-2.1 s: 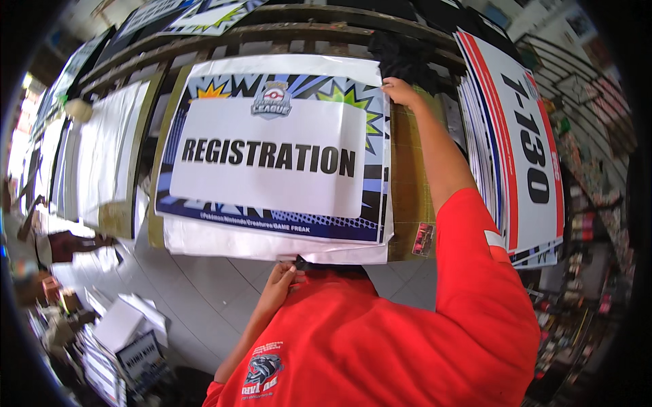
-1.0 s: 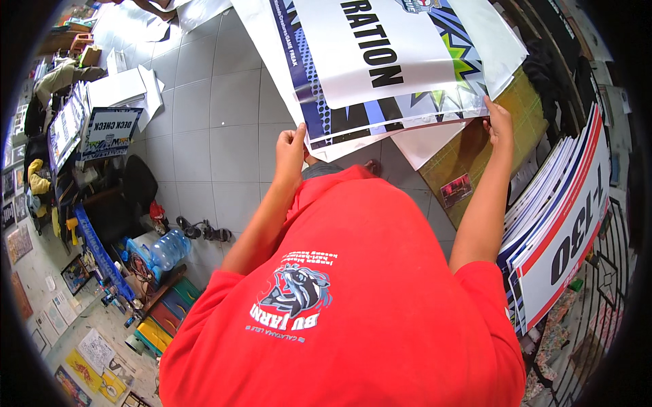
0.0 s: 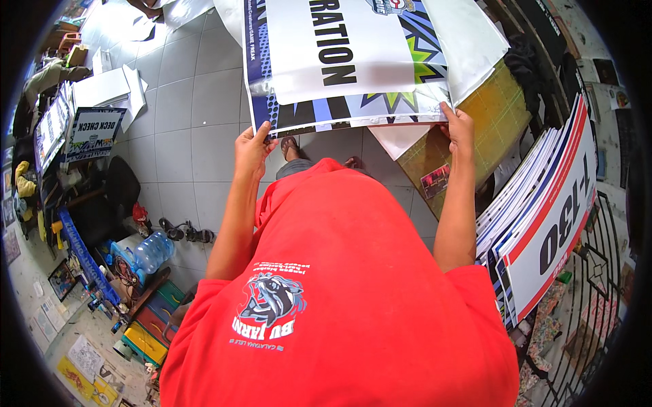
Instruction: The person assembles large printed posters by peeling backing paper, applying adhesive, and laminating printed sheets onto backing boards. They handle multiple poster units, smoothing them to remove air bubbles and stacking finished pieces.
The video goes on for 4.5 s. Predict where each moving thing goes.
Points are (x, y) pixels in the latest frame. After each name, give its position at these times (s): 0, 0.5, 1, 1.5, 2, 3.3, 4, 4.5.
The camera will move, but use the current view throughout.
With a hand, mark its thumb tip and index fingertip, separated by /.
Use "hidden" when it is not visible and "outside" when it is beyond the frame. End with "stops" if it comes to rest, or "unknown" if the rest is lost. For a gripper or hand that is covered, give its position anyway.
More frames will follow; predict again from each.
left hand: (267, 123)/(270, 127) (268, 123)/(270, 126) (261, 125)/(255, 134) (261, 129)/(257, 132) (255, 131)/(255, 134) (254, 135)/(257, 136) (250, 134)/(251, 137) (250, 136)/(252, 138)
right hand: (442, 102)/(440, 110) (444, 105)/(443, 110) (452, 111)/(450, 114) (455, 112)/(454, 114) (455, 112)/(454, 114) (454, 114)/(453, 114) (452, 115)/(450, 117) (450, 116)/(449, 117)

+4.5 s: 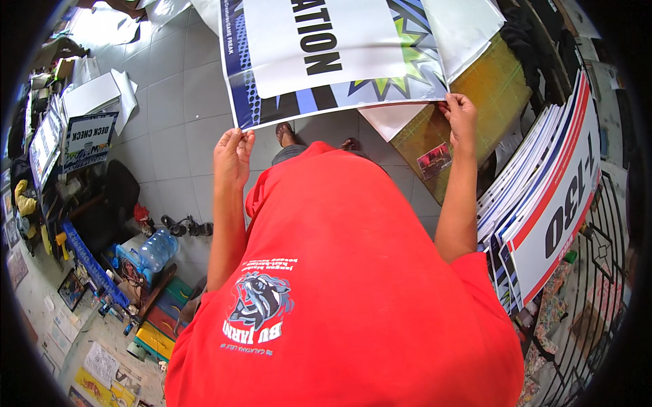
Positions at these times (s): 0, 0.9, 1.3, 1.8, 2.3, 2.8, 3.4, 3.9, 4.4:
blue and white REGISTRATION poster: (323, 41) (323, 38) (324, 37) (325, 35) (322, 27) (323, 34) (320, 36) (323, 41) (324, 45)
left hand: (237, 129)/(239, 131) (238, 129)/(241, 130) (237, 131)/(240, 131) (236, 132)/(240, 127) (231, 134)/(234, 129) (233, 134)/(234, 130) (268, 125)/(275, 129) (292, 120)/(295, 122) (290, 120)/(294, 121)
right hand: (447, 94)/(446, 96) (451, 94)/(449, 96) (451, 95)/(449, 97) (453, 97)/(449, 98) (449, 98)/(447, 98) (451, 99)/(448, 97) (376, 126)/(370, 126) (343, 110)/(342, 115) (342, 111)/(342, 114)

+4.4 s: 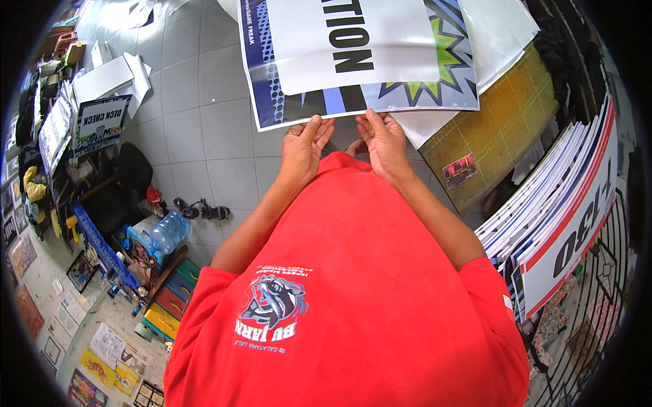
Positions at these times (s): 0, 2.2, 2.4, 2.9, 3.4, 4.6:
blue and white REGISTRATION poster: (354, 39) (352, 31) (351, 32) (349, 36) (347, 29) (346, 18)
left hand: (315, 117)/(318, 119) (263, 126)/(264, 128) (263, 126)/(264, 127) (261, 128)/(260, 127) (258, 126)/(257, 124) (240, 126)/(238, 122)
right hand: (370, 111)/(369, 115) (473, 103)/(474, 108) (473, 104)/(474, 108) (474, 105)/(474, 105) (472, 107)/(472, 102) (485, 104)/(486, 97)

